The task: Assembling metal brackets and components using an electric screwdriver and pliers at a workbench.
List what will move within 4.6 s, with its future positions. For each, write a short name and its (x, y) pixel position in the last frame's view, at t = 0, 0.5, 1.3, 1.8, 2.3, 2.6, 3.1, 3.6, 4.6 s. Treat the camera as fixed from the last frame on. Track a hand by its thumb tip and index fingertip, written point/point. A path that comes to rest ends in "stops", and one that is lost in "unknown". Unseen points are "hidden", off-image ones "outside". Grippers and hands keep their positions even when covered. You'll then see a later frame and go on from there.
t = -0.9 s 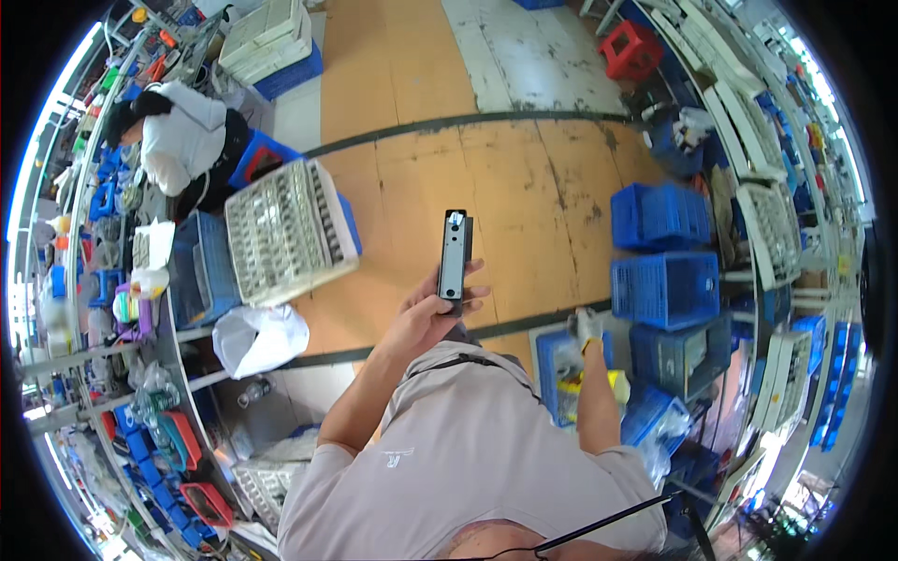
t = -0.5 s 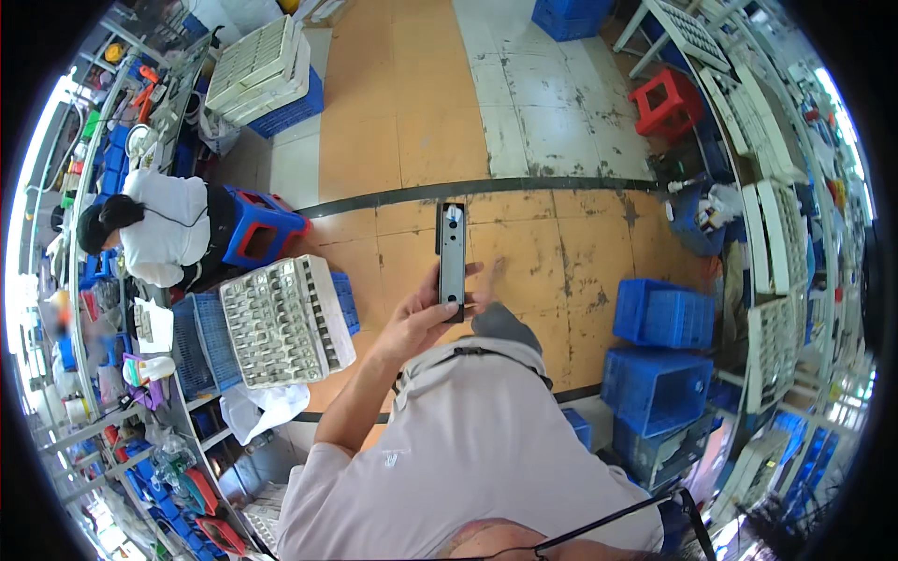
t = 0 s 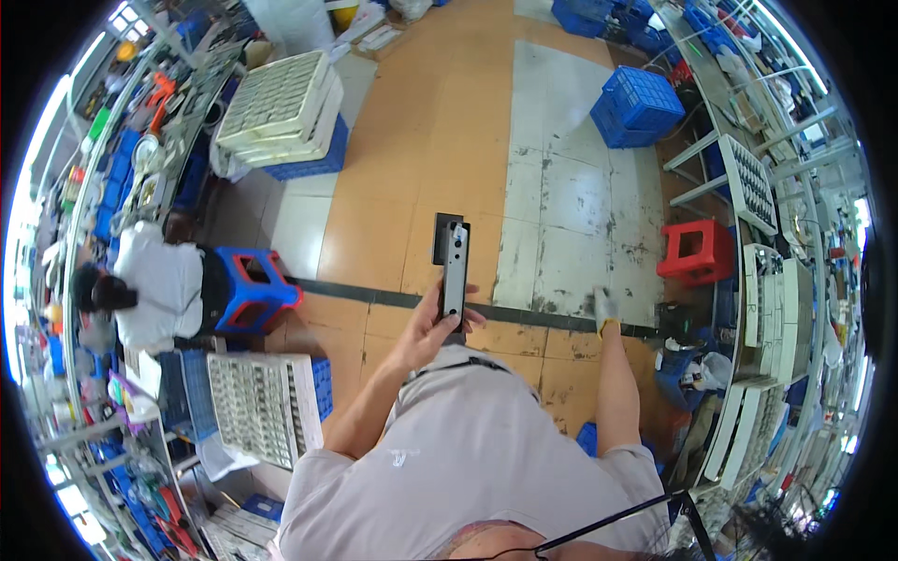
silver and black metal bracket assembly: (455, 269) (454, 80) outside outside outside outside outside outside outside
left hand: (451, 317)/(454, 274) (454, 83)/(458, 90) outside outside outside outside outside outside outside
right hand: (589, 293)/(585, 296) (555, 233)/(554, 236) (523, 55)/(521, 57) (528, 10)/(530, 13) outside outside outside outside outside

